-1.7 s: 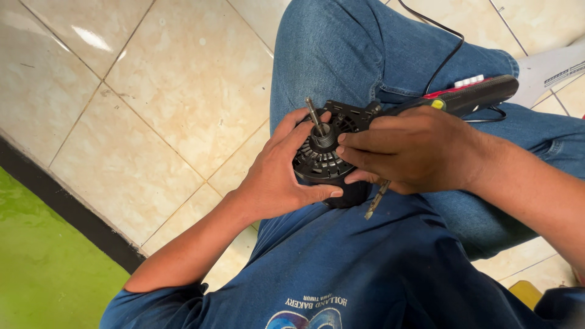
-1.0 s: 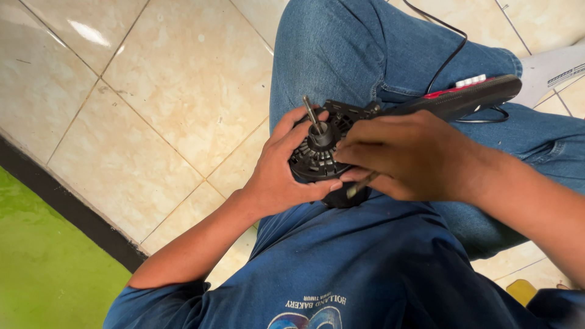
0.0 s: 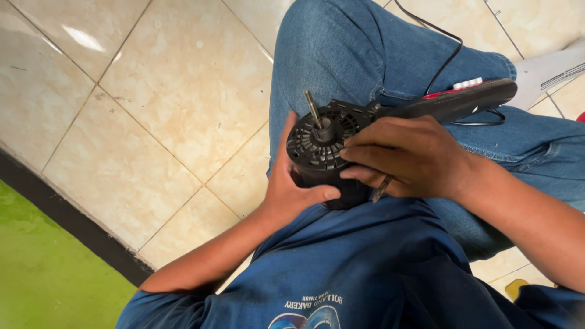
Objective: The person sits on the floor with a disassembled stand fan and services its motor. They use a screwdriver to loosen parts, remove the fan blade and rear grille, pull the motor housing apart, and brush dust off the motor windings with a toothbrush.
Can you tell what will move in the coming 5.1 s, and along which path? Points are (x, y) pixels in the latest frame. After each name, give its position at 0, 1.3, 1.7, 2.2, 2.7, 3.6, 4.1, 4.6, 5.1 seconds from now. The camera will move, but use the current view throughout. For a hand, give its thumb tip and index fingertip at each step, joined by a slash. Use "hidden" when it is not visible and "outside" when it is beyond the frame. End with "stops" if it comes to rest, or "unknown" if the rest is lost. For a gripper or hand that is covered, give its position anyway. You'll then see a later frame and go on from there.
black fan motor head with control column: (329, 160) (328, 153) (326, 148) (326, 146) (328, 143) (330, 146) (329, 151) (343, 147) (335, 147)
green and yellow screwdriver: (386, 183) (364, 166) (341, 169) (367, 198) (365, 211) (382, 205) (436, 95) (402, 104) (402, 122)
left hand: (334, 190)/(298, 116) (315, 160)/(310, 117) (314, 150)/(311, 123) (324, 152)/(313, 123) (327, 155)/(311, 126) (329, 162)/(308, 128) (314, 172)/(310, 117) (312, 192)/(340, 96) (338, 190)/(347, 68)
right hand: (349, 176)/(349, 158) (379, 179)/(375, 177) (351, 177)/(346, 184) (345, 167)/(345, 181) (348, 166)/(336, 180) (349, 164)/(348, 184) (402, 137)/(403, 95) (396, 146)/(398, 113) (399, 154)/(403, 118)

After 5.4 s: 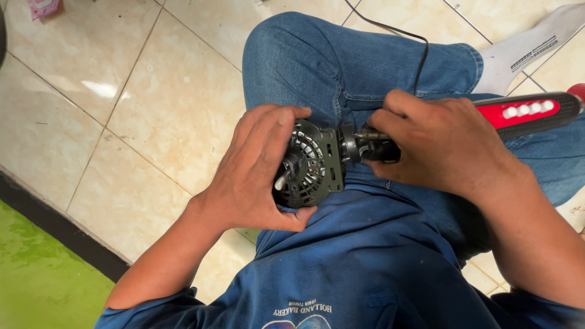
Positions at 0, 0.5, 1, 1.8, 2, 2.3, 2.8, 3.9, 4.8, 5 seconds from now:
black fan motor head with control column: (306, 160) (301, 126) (313, 120) (304, 101) (326, 88) (374, 92) (494, 85) (575, 162) (554, 105) (550, 103)
green and yellow screwdriver: (375, 135) (386, 130) (391, 138) (399, 151) (433, 163) (483, 181) (560, 208) outside outside outside
left hand: (315, 200)/(294, 105) (267, 192)/(198, 80) (245, 135)/(248, 74) (262, 240)/(198, 76) (285, 213)/(288, 100) (286, 165)/(303, 114) (400, 9)/(447, 43) (578, 105)/outside (527, 150)/(488, 41) (525, 160)/(482, 45)
right hand: (376, 164)/(384, 132) (381, 131)/(387, 107) (387, 129)/(399, 111) (364, 120)/(390, 115) (366, 131)/(395, 123) (347, 173)/(368, 143) (540, 216)/(521, 208) outside outside outside

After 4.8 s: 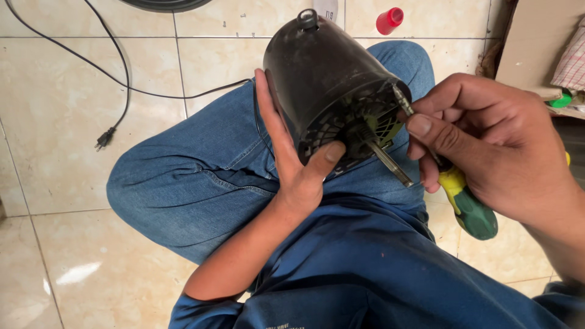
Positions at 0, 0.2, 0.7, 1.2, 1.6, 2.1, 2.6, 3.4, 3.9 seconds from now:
black fan motor head with control column: (331, 96) (328, 95) (327, 97) (330, 99) (332, 105) (336, 117) (333, 120) (314, 120) (297, 124)
green and yellow screwdriver: (448, 174) (444, 173) (487, 204) (523, 142) (528, 153) (416, 127) (410, 129) (366, 129) (376, 104)
left hand: (338, 147)/(259, 79) (345, 151)/(259, 84) (362, 155)/(267, 99) (364, 158)/(270, 102) (349, 171)/(268, 98) (335, 184)/(271, 101) (327, 190)/(265, 102) (301, 184)/(249, 102) (277, 184)/(250, 87)
right hand: (418, 121)/(412, 128) (416, 123)/(413, 129) (421, 115)/(419, 121) (422, 97)/(438, 114) (437, 137)/(440, 136) (437, 133)/(427, 123) (431, 142)/(410, 125) (442, 142)/(387, 118) (348, 143)/(356, 127)

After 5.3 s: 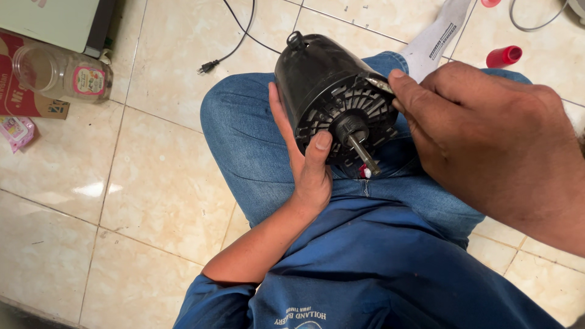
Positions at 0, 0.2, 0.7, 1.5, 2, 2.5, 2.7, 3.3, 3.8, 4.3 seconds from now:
black fan motor head with control column: (331, 101) (335, 100) (334, 105) (335, 112) (336, 110) (349, 111) (349, 111) (346, 114) (344, 115) (341, 118)
green and yellow screwdriver: (384, 86) (389, 86) (391, 92) (389, 102) (383, 104) (398, 98) (403, 109) (398, 107) (385, 112) (385, 103)
left hand: (325, 136)/(272, 85) (331, 138)/(275, 86) (329, 145)/(273, 92) (334, 159)/(273, 106) (340, 158)/(273, 104) (343, 169)/(284, 101) (340, 168)/(283, 100) (334, 171)/(280, 102) (331, 167)/(280, 101) (329, 165)/(280, 103)
right hand: (407, 104)/(393, 86) (410, 102)/(401, 86) (413, 103)/(403, 91) (410, 114)/(404, 96) (430, 115)/(398, 93) (438, 94)/(408, 86) (437, 104)/(417, 103) (445, 103)/(407, 95) (450, 115)/(401, 91) (450, 120)/(461, 109)

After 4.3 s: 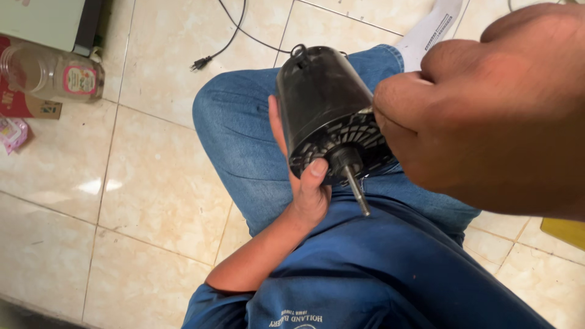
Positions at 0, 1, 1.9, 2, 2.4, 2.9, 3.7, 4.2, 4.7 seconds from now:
black fan motor head with control column: (333, 113) (321, 98) (306, 69) (303, 66) (313, 63) (368, 46) (355, 48) stops
green and yellow screwdriver: (377, 97) (377, 79) (369, 27) (385, 17) (330, 16) outside (414, 7) (414, 8) (403, 18)
left hand: (320, 162)/(272, 99) (289, 135)/(266, 77) (279, 94)/(263, 61) (274, 91)/(263, 64) (293, 86)/(278, 76) (382, 80)/(359, 65) (363, 80)/(319, 17) (374, 86)/(326, 18) (373, 85)/(330, 25)
right hand: (442, 114)/(453, 103) (350, 133)/(330, 27) (338, 68)/(327, 25) (346, 49)/(332, 10) (341, 17)/(330, 14) (396, 36)/(366, 8) (374, 57)/(359, 31) (376, 50)/(359, 29) (369, 55)/(354, 34)

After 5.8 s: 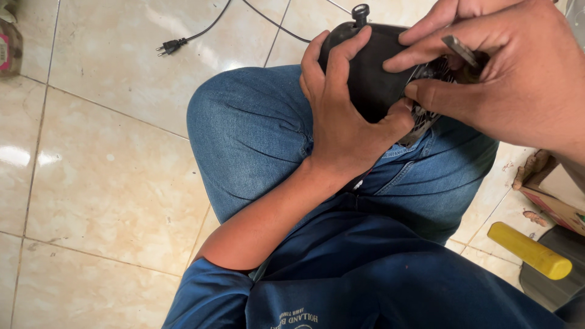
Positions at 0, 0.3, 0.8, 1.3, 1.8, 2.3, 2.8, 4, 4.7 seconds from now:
black fan motor head with control column: (382, 78) (383, 77) (387, 79) (385, 79) (386, 79) (384, 77) (376, 78) (377, 83) (369, 81)
green and yellow screwdriver: (466, 55) (463, 56) (458, 55) (439, 58) (479, 61) (434, 84) (402, 83) (385, 83) (373, 81)
left hand: (401, 110)/(362, 43) (403, 109)/(363, 46) (414, 113)/(363, 76) (419, 111)/(366, 78) (409, 113)/(353, 68) (386, 110)/(338, 63) (376, 114)/(333, 60) (360, 97)/(333, 64) (360, 104)/(350, 102)
right hand: (409, 91)/(396, 64) (412, 91)/(399, 67) (422, 88)/(410, 68) (431, 88)/(417, 75) (425, 92)/(407, 58) (450, 77)/(425, 62) (428, 87)/(415, 76) (435, 82)/(406, 77) (422, 82)/(396, 81)

